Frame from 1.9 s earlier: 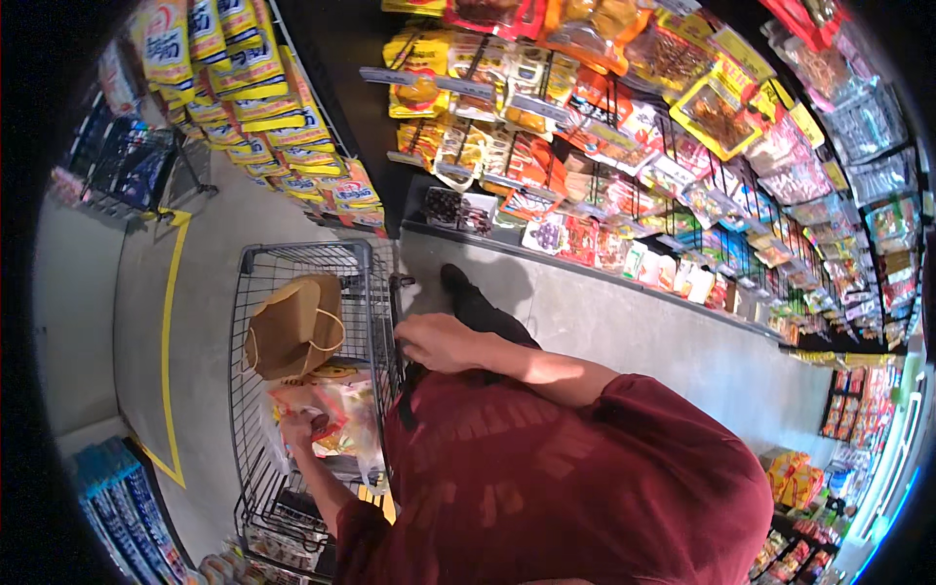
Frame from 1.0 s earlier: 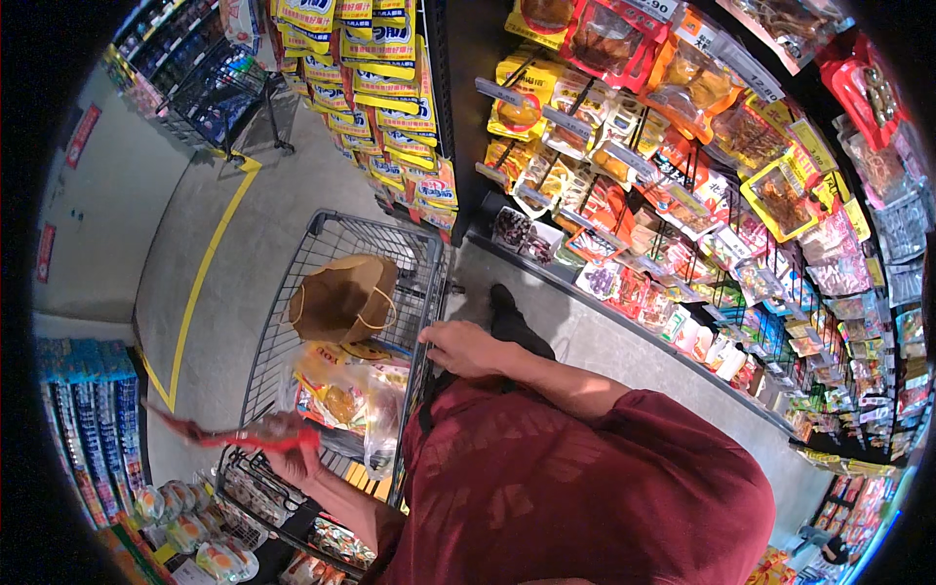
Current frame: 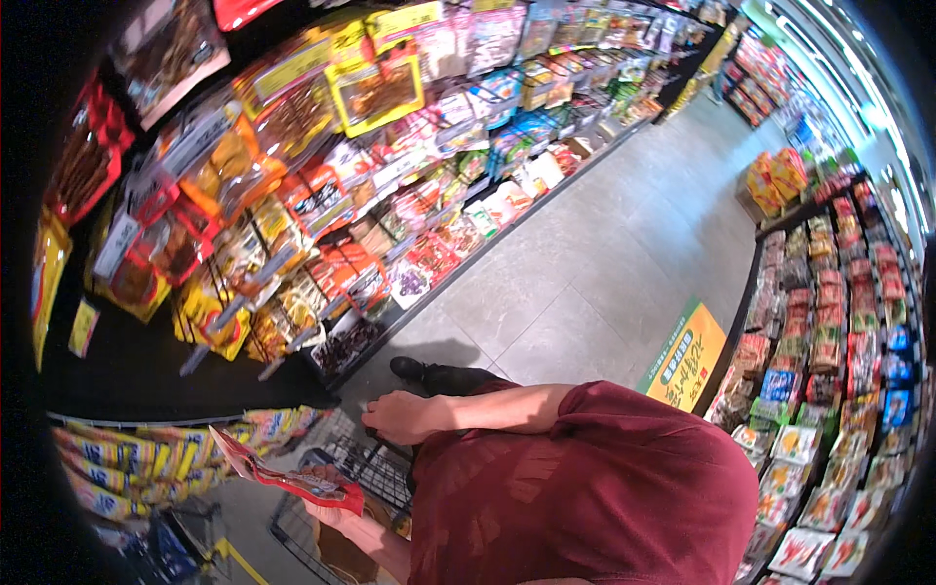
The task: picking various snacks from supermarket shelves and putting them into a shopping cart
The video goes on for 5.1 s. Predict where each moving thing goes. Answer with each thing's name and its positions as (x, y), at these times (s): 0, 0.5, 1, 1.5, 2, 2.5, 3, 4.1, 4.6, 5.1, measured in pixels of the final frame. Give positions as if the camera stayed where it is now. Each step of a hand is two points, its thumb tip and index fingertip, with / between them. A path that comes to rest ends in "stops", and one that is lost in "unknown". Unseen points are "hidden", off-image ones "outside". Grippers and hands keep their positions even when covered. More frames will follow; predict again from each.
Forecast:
red and white meat snack packet: (290, 480) (273, 421) (229, 412) (195, 334) (181, 290) (173, 277) (168, 276) (166, 239) (168, 253) (178, 244)
9.90 price tag holder: (117, 243) (117, 243) (117, 243) (117, 243) (102, 231) (101, 231) (104, 234) (118, 248) stops
left hand: (296, 483)/(301, 468) (288, 443)/(284, 430) (253, 422)/(250, 428) (217, 346)/(209, 348) (203, 314)/(197, 314) (193, 295)/(185, 295) (182, 282)/(177, 280) (176, 253)/(170, 259) (177, 267)/(160, 283) (267, 432)/(265, 430)
right hand: (387, 434)/(377, 423) (385, 394)/(378, 385) (237, 291)/(230, 276) (153, 257)/(145, 229) (141, 229)/(124, 185) (139, 233)/(124, 189) (141, 241)/(124, 197) (173, 296)/(145, 270) (211, 379)/(193, 373) (279, 463)/(265, 460)

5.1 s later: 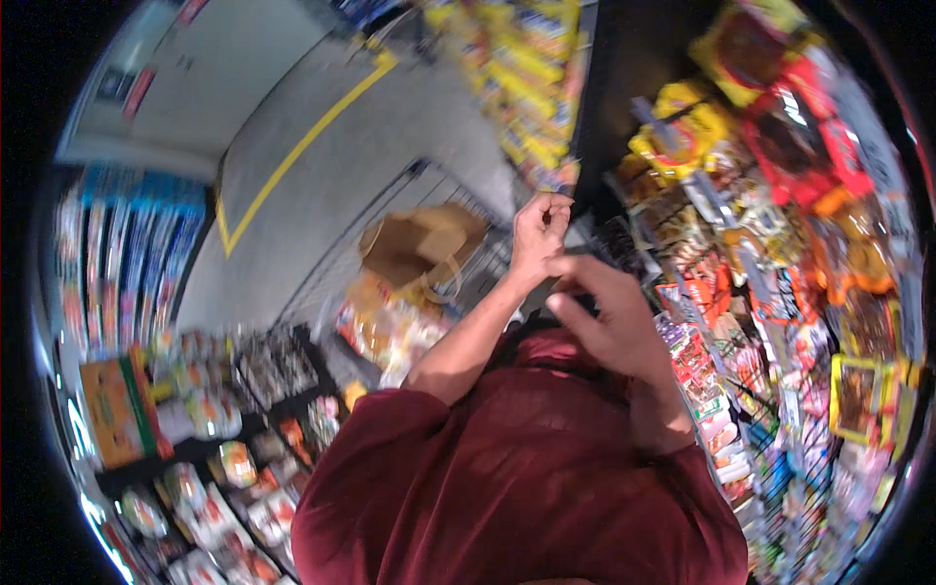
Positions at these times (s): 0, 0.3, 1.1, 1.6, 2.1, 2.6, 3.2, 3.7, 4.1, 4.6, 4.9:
yellow chicken snack packet: hidden hidden hidden (360, 298) (353, 316) (330, 351) (402, 331) (455, 324) (481, 330) (500, 325) (511, 319)
left hand: (563, 210)/(564, 207) (423, 295)/(423, 292) (359, 320)/(351, 320) (362, 303)/(363, 297) (340, 329)/(342, 324) (332, 396)/(332, 371) (356, 376)/(370, 332) (375, 337)/(405, 313) (419, 331)/(435, 322) (482, 329)/(488, 320) (491, 315)/(495, 309)
right hand: (557, 301)/(556, 269) (501, 324)/(497, 296) (481, 371)/(479, 345) (498, 371)/(505, 354) (478, 368)/(483, 352) (440, 376)/(441, 359) (456, 371)/(466, 359) (487, 350)/(485, 338) (512, 342)/(507, 331) (529, 340)/(525, 330) (539, 336)/(536, 326)

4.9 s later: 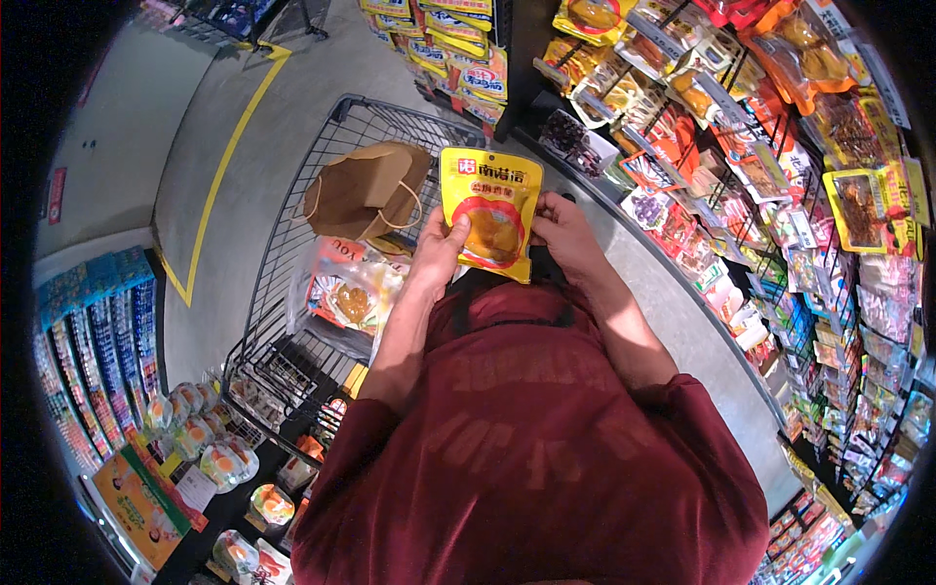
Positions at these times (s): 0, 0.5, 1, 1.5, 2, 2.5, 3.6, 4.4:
yellow chicken snack packet: (488, 212) (525, 162) (537, 94) (544, 59) (540, 41) (547, 37) (571, 19) (574, 9)
left hand: (466, 214)/(467, 210) (503, 163)/(503, 165) (513, 94)/(518, 99) (528, 56)/(529, 62) (529, 41)/(535, 45) (527, 39)/(528, 44) (544, 25)/(552, 36) (558, 18)/(551, 26)
right hand: (525, 219)/(518, 209) (565, 171)/(558, 158) (581, 65)/(582, 47) (572, 41)/(577, 13) (562, 45)/(577, 9) (569, 39)/(578, 8) (571, 35)/outside (572, 40)/outside

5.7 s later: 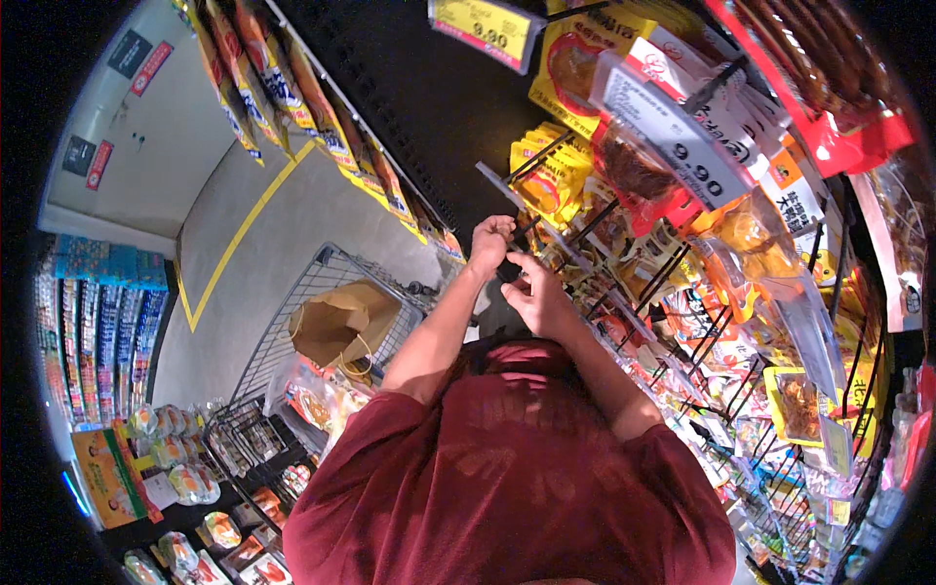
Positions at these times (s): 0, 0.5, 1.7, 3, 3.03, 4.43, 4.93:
white and yellow pork trotter packet: hidden hidden hidden (338, 402) (332, 403) (441, 411) (488, 364)
left hand: (505, 226)/(512, 221) (395, 317)/(400, 313) (342, 413)/(335, 409) (343, 418)/(340, 414) (338, 417)/(334, 413) (414, 437)/(434, 400) (481, 394)/(485, 374)
right hand: (506, 288)/(511, 257) (446, 328)/(445, 305) (434, 408)/(438, 393) (421, 417)/(429, 402) (418, 417)/(427, 402) (451, 420)/(457, 404) (532, 396)/(526, 380)

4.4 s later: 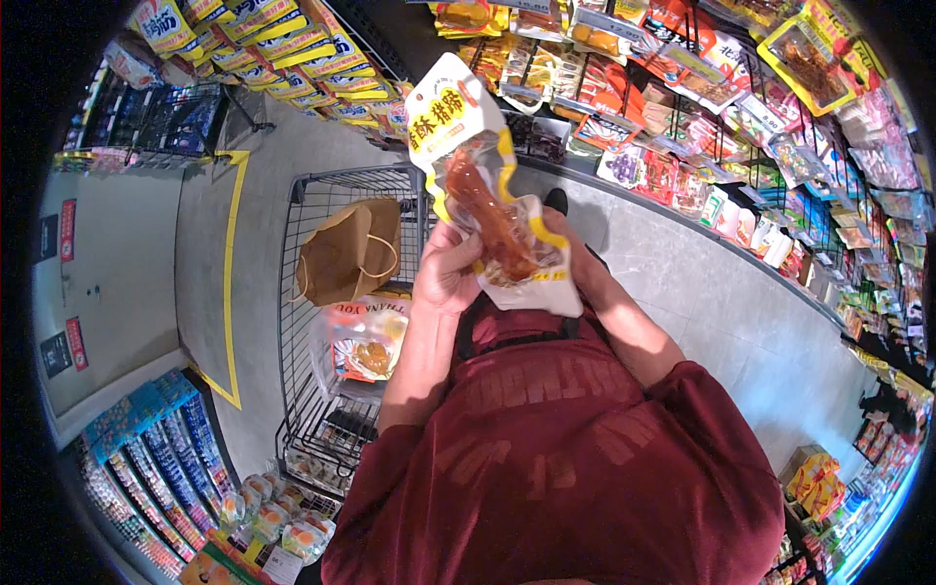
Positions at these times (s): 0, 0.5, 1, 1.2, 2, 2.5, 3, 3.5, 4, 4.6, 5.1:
white and yellow pork trotter packet: (490, 190) (517, 131) (512, 83) (517, 81) (529, 31) (534, 25) (532, 20) (526, 23) (525, 22) (517, 18) (526, 18)
left hand: (477, 238)/(475, 189) (523, 159)/(513, 141) (497, 120)/(492, 119) (499, 111)/(497, 111) (512, 73)/(512, 68) (515, 67)/(515, 62) (514, 68)/(515, 63) (505, 62)/(508, 57) (503, 51)/(508, 46) (501, 21)/(501, 23) (499, 41)/(497, 41)
right hand: (508, 239)/(505, 222) (575, 161)/(560, 158) (581, 93)/(576, 65) (558, 78)/(552, 43) (530, 67)/(528, 29) (532, 68)/(528, 29) (533, 68)/(526, 28) (534, 69)/(527, 31) (535, 69)/(529, 26) (538, 70)/(529, 29) (541, 76)/(529, 32)

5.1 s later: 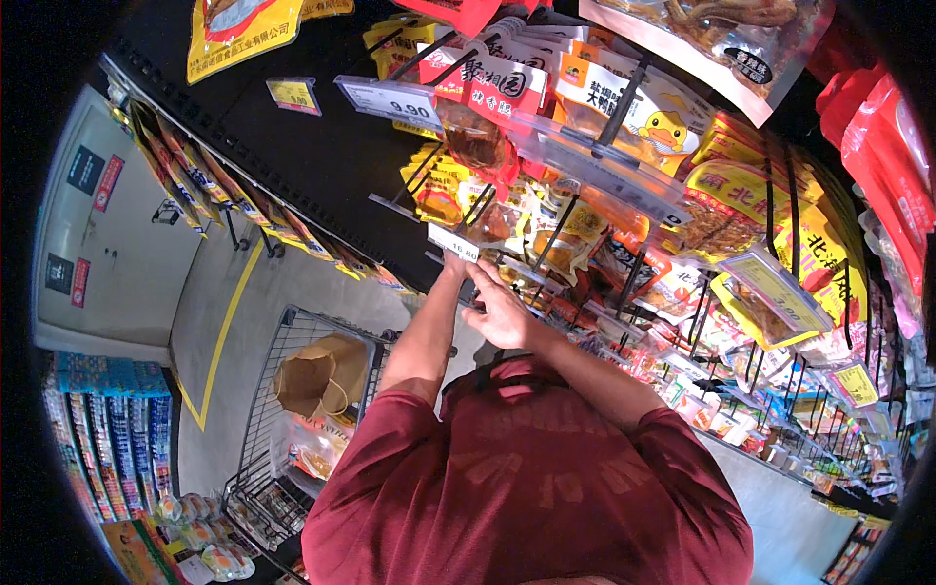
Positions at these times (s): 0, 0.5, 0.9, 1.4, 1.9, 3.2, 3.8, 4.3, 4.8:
white packet with golden chicken: (316, 459) (316, 459) (316, 459) (316, 459) (316, 459) (322, 459) (301, 464) (301, 443) (450, 360)
left hand: (477, 229)/(476, 227) (440, 287)/(442, 287) (388, 358)/(392, 357) (319, 441)/(322, 441) (331, 466)/(324, 464) (328, 464)/(317, 453) (299, 480)/(292, 482) (304, 449)/(291, 441) (454, 367)/(434, 358)
right hand: (468, 309)/(472, 258) (461, 329)/(462, 304) (420, 371)/(420, 354) (388, 408)/(387, 392) (380, 429)/(380, 414) (397, 439)/(403, 423) (417, 417)/(417, 400) (468, 367)/(468, 342) (532, 346)/(541, 310)

